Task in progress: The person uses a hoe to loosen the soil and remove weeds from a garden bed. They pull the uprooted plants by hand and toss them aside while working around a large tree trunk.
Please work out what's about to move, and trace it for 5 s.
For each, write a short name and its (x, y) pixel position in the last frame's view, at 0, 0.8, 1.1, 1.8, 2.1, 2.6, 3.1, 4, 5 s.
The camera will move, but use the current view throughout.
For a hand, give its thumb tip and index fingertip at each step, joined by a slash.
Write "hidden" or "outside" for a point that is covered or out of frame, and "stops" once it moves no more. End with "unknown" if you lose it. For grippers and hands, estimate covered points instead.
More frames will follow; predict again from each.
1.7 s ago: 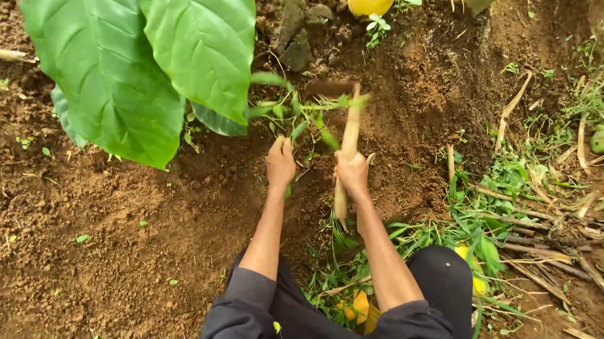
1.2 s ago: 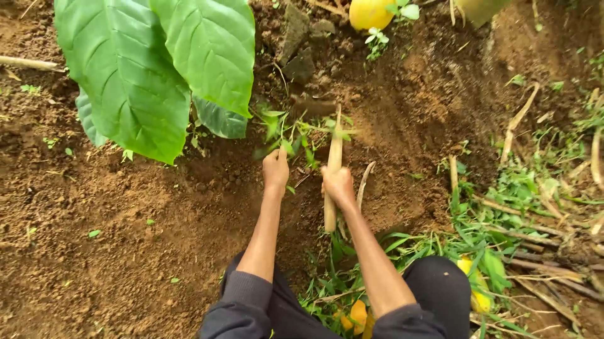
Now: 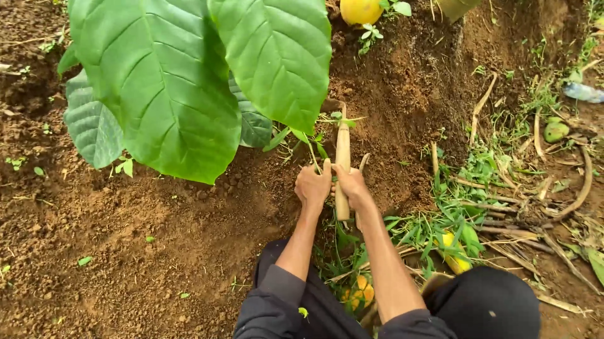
wooden-handled hand hoe: (343, 149) (363, 123) (368, 117) (407, 91) (383, 103) (370, 106) (366, 117) (369, 119) (386, 137)
bunch of leafy green weeds: (304, 141) (312, 120) (312, 120) (340, 127) (337, 127) (333, 132) (330, 158) (332, 179) (361, 175)
left hand: (326, 161)/(323, 180) (329, 117)/(307, 98) (306, 120)/(300, 112) (324, 119)/(324, 118) (317, 119)/(320, 118) (318, 133)/(318, 129) (314, 157)/(307, 155) (314, 181)/(306, 183) (350, 201)/(349, 198)
right hand: (331, 167)/(335, 175) (357, 145)/(360, 154) (364, 140)/(364, 149) (397, 126)/(394, 126) (380, 137)/(378, 136) (373, 138)/(372, 136) (368, 146)/(369, 143) (367, 145)/(367, 147) (380, 160)/(379, 166)

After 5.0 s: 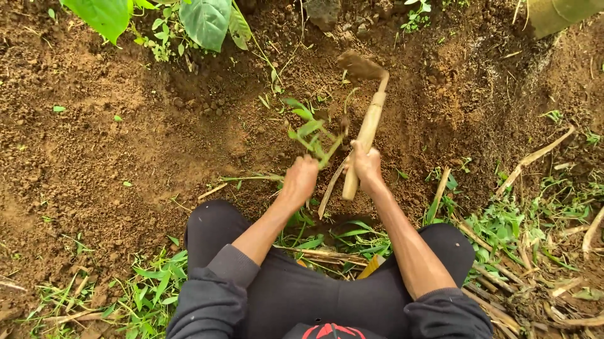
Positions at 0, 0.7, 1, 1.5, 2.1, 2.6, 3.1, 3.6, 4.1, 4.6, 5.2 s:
wooden-handled hand hoe: (372, 121) (350, 132) (354, 148) (376, 169) (379, 160) (382, 151) (400, 150) (337, 140) (319, 106) (321, 150) (319, 145)
bunch of leafy green weeds: (311, 139) (305, 209) stops
long thin weed stem: (268, 64) (268, 64) (268, 64) (268, 64) (268, 64) (268, 64) (268, 64) (268, 64) (268, 64) (268, 64) (275, 43)
left hand: (311, 175)/(313, 173) (283, 126)/(289, 117) (280, 121)/(284, 105) (331, 164)/(322, 156) (322, 147)/(324, 143) (319, 148)/(321, 139) (337, 164)/(341, 140) (323, 236)/(312, 230) (282, 158)/(276, 168) (262, 47)/(249, 41) (254, 21)/(273, 13)
right hand: (353, 142)/(353, 151) (342, 166)/(345, 171) (355, 183)/(360, 190) (365, 190)/(361, 202) (367, 175)/(365, 189) (366, 170)/(364, 183) (382, 170)/(377, 181) (328, 165)/(330, 176) (309, 135)/(310, 146) (319, 177)/(329, 184) (316, 170)/(324, 179)

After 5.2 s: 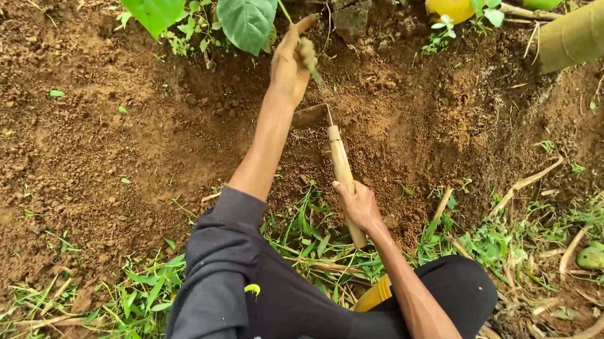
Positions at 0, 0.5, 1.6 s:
wooden-handled hand hoe: (340, 158) (351, 151) (298, 134)
long thin weed stem: (307, 52) (376, 172) hidden
left hand: (298, 29)/(314, 22) (301, 183)/(308, 185) (280, 209)/(261, 214)
right hand: (336, 184)/(341, 193) (355, 177)/(354, 186) (294, 164)/(299, 169)

